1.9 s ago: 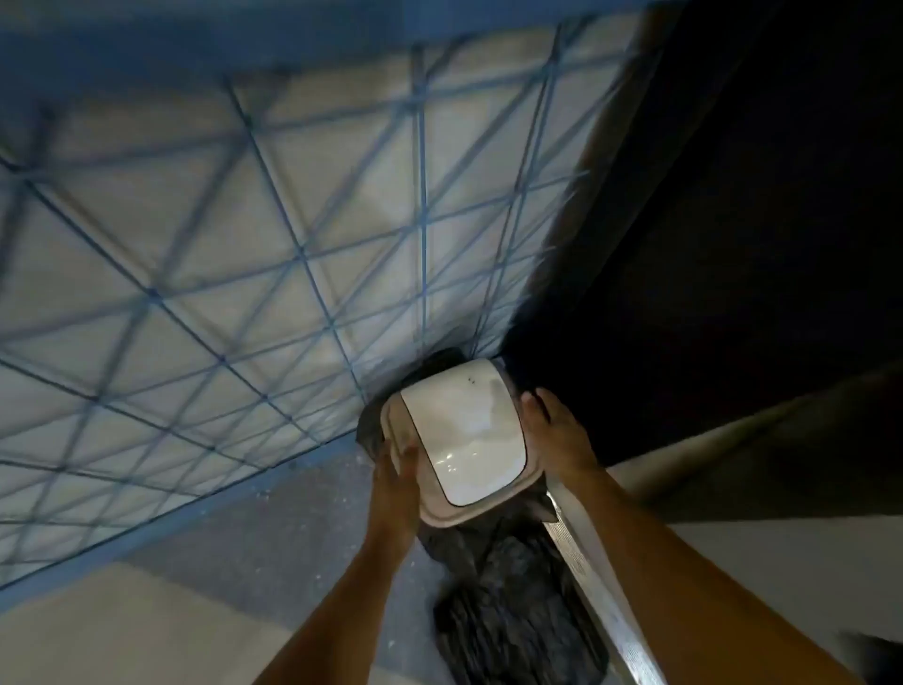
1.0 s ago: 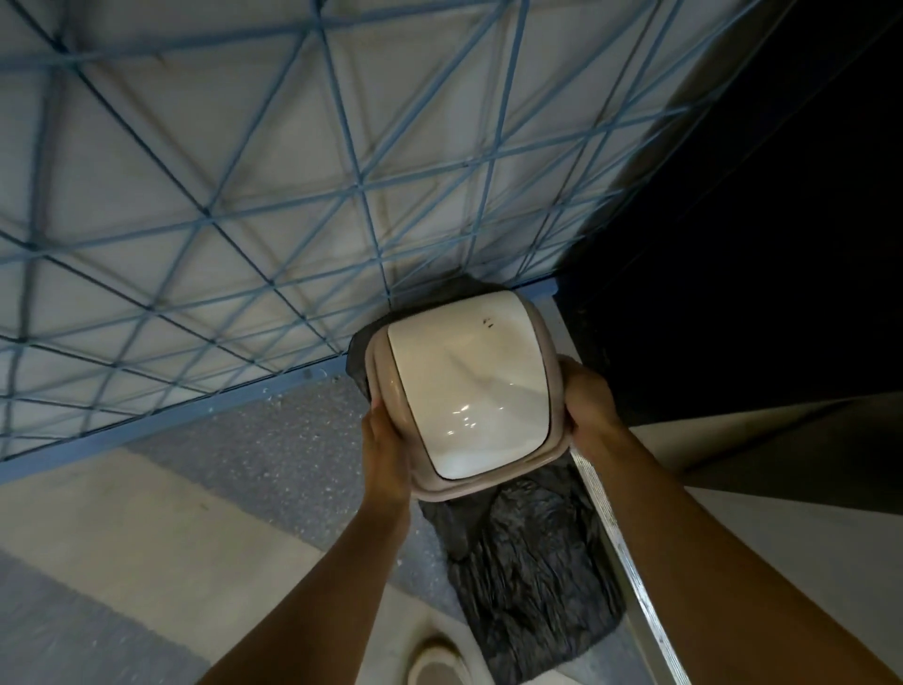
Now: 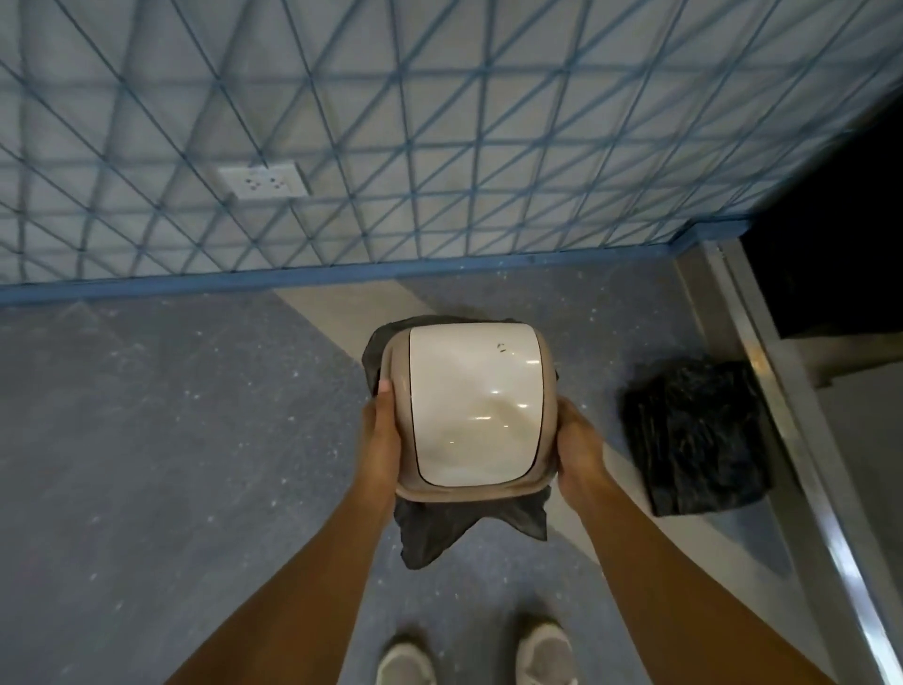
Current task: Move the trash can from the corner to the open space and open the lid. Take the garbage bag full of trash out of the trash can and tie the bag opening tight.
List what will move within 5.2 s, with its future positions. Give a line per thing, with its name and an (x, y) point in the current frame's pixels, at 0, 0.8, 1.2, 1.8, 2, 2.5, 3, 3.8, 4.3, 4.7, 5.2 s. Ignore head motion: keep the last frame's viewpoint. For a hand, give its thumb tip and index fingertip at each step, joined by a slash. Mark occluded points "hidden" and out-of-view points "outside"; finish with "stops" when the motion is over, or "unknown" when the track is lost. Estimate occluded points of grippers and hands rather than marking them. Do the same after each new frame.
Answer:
beige trash can: (468, 424) (445, 440) (445, 460) stops
white and beige swing lid: (471, 410) (444, 425) (443, 428) (430, 430) (364, 421) (155, 609) (248, 627) (300, 622) stops
black garbage bag full of trash: (459, 518) (451, 523) (447, 456) (447, 456) (447, 456) (447, 456) (447, 456) (447, 456) (447, 456) (445, 459) (445, 486)
left hand: (386, 378)/(398, 385) (366, 409)/(383, 407) (361, 405)/(352, 408) (399, 385)/(344, 366) (330, 381)/(268, 363) (141, 550)/(85, 535) (244, 586)/(199, 569) (233, 556)/(210, 528) (361, 474)/(362, 461) (380, 497)/(422, 518) (309, 521)/(315, 509)
right hand: (554, 406)/(533, 401) (519, 427)/(503, 410) (526, 401)/(523, 385) (445, 376)/(479, 337) (382, 368)/(420, 315) (193, 536)/(242, 461) (264, 590)/(310, 528) (303, 588)/(328, 535) (538, 456)/(529, 454) (525, 483)/(487, 515) (584, 523)/(584, 506)

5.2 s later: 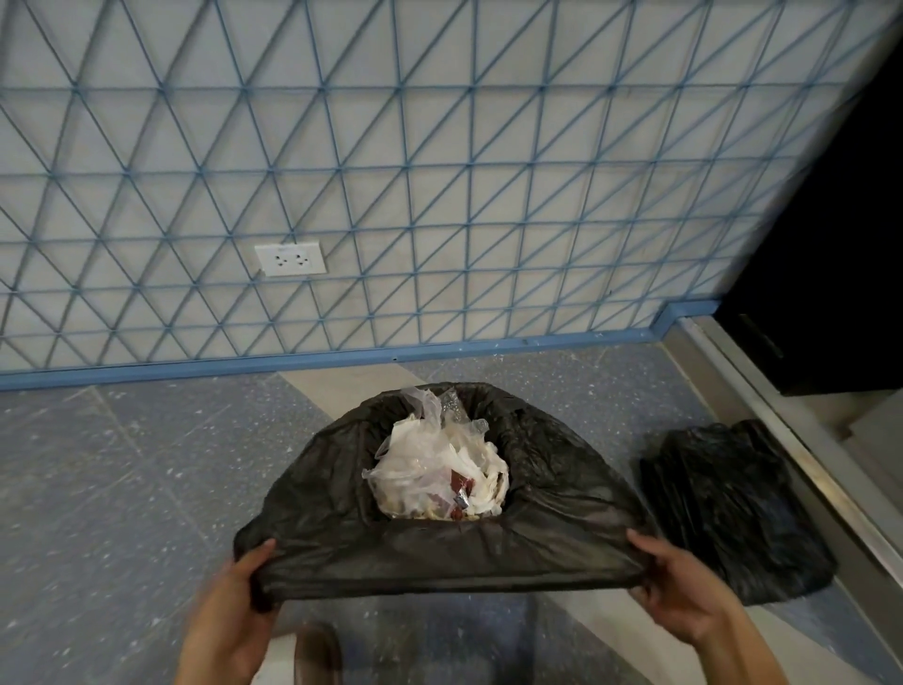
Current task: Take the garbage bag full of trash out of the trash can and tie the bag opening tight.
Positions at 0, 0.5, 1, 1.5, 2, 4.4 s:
black garbage bag full of trash: (443, 501) (438, 473) (439, 466) (443, 465) (436, 471) (439, 443)
left hand: (284, 544)/(294, 526) (300, 546)/(216, 465) (264, 443)/(277, 456) (296, 466)/(289, 466) (321, 443)/(357, 498) (354, 418)/(344, 405)
right hand: (607, 536)/(606, 528) (630, 522)/(674, 442) (624, 432)/(614, 435) (600, 464)/(591, 457) (533, 442)/(529, 474) (523, 419)/(522, 418)

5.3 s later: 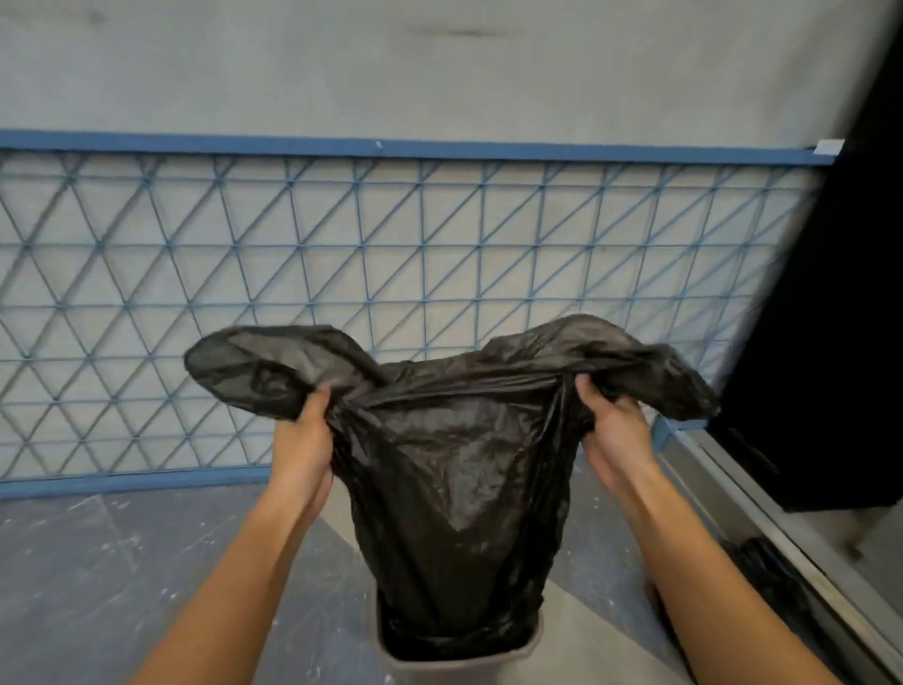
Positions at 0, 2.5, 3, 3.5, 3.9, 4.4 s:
black garbage bag full of trash: (454, 480) (467, 519) (464, 497) (464, 503) (457, 497) (456, 498)
left hand: (334, 386)/(341, 377) (361, 464)/(384, 452) (449, 453)/(454, 441) (462, 414)/(472, 405) (456, 376)/(470, 362) (409, 378)/(407, 360)
right hand: (566, 377)/(567, 366) (559, 445)/(566, 421) (474, 433)/(478, 397) (461, 498)/(466, 457) (447, 451)/(451, 415) (456, 471)/(459, 424)

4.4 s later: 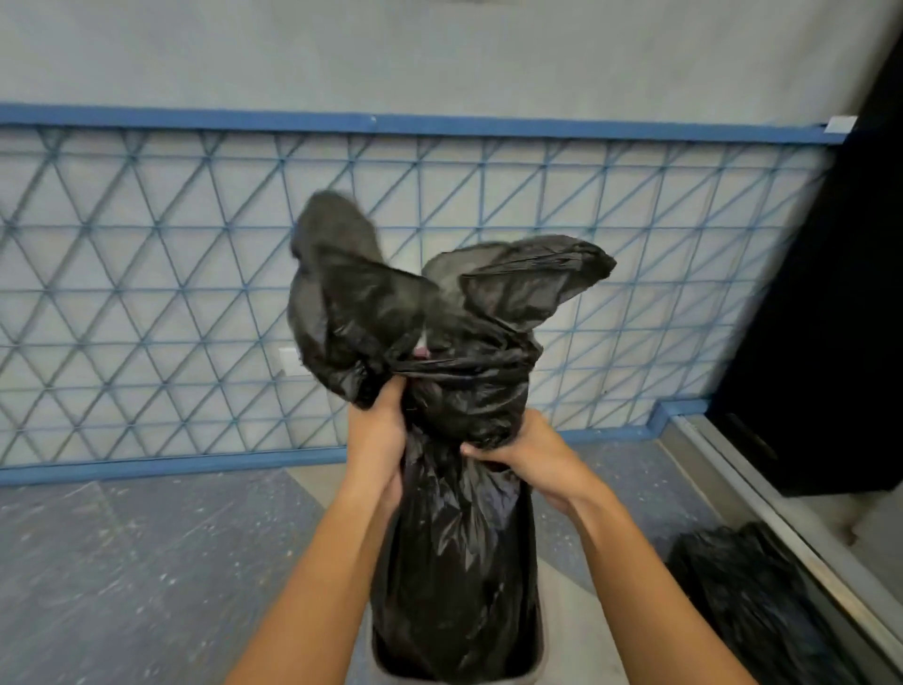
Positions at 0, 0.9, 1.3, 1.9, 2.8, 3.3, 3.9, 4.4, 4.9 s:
black garbage bag full of trash: (456, 487) (461, 548) (456, 538) (453, 533) (473, 501) (473, 527) (487, 530) (483, 554) (474, 551)
left hand: (408, 365)/(405, 346) (367, 415)/(364, 436) (372, 410)/(368, 421) (462, 558)/(446, 510) (518, 536)/(486, 485) (412, 507)/(441, 469) (466, 490)/(493, 480) (432, 501)/(440, 467) (424, 463)/(443, 455)
right hand: (456, 459)/(459, 411) (551, 424)/(534, 433) (489, 573)/(472, 526) (456, 531)/(464, 506) (494, 414)/(495, 399) (568, 478)/(538, 453) (509, 426)/(493, 422) (569, 458)/(543, 444) (548, 436)/(544, 433)

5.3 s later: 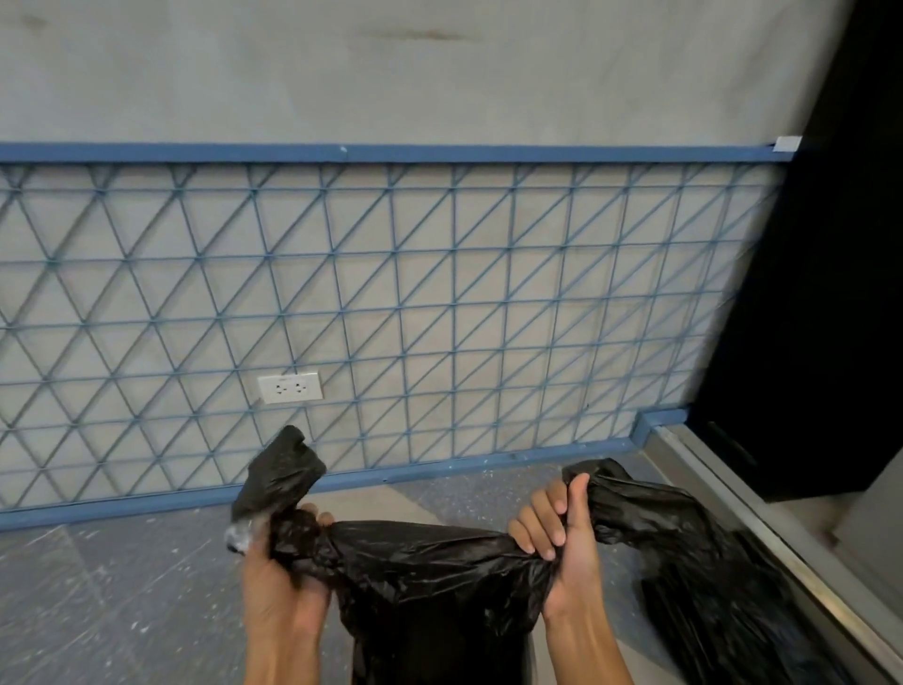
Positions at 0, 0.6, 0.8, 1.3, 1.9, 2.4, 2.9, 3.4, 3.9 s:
black garbage bag full of trash: (440, 593) (438, 584) (435, 588) (418, 591) (450, 610) (428, 584) (413, 596) (428, 619) (437, 613)
left hand: (286, 499)/(298, 496) (123, 441)/(147, 413) (220, 555)/(232, 515) (389, 506)/(402, 514) (385, 519)/(401, 511) (392, 516)/(393, 532) (408, 509)/(415, 525) (447, 570)/(433, 490) (423, 546)/(442, 527)
right hand: (570, 467)/(548, 496) (554, 451)/(533, 482) (556, 452)/(533, 479) (447, 465)/(440, 506) (475, 505)/(456, 494) (444, 513)/(454, 502) (434, 543)/(424, 530) (447, 565)/(445, 456) (461, 543)/(444, 558)

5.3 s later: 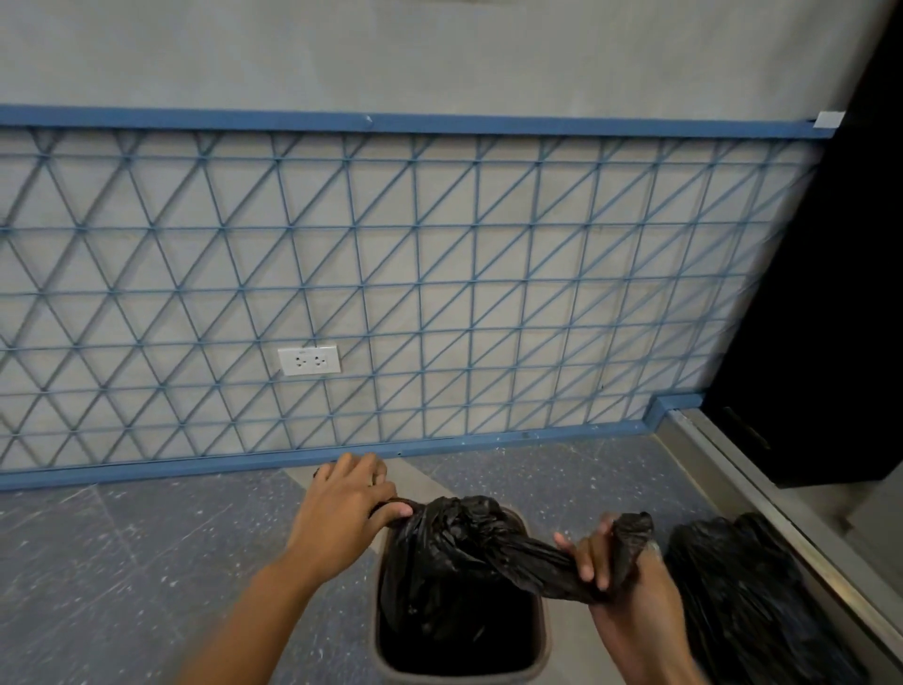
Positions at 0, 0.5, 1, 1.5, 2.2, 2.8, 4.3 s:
black garbage bag full of trash: (459, 579) (463, 583) (463, 553) (453, 564) (457, 563) (458, 575) (466, 591)
left hand: (412, 496)/(386, 512) (441, 504)/(443, 513) (395, 418)/(427, 426) (377, 389)/(384, 390) (366, 424)/(390, 443) (356, 421)/(387, 434) (481, 492)/(464, 478)
right hand: (608, 522)/(600, 544) (476, 605)/(496, 527) (501, 431)/(468, 435) (554, 507)/(520, 511) (572, 435)/(537, 456) (517, 431)/(508, 433) (489, 484)/(466, 446)

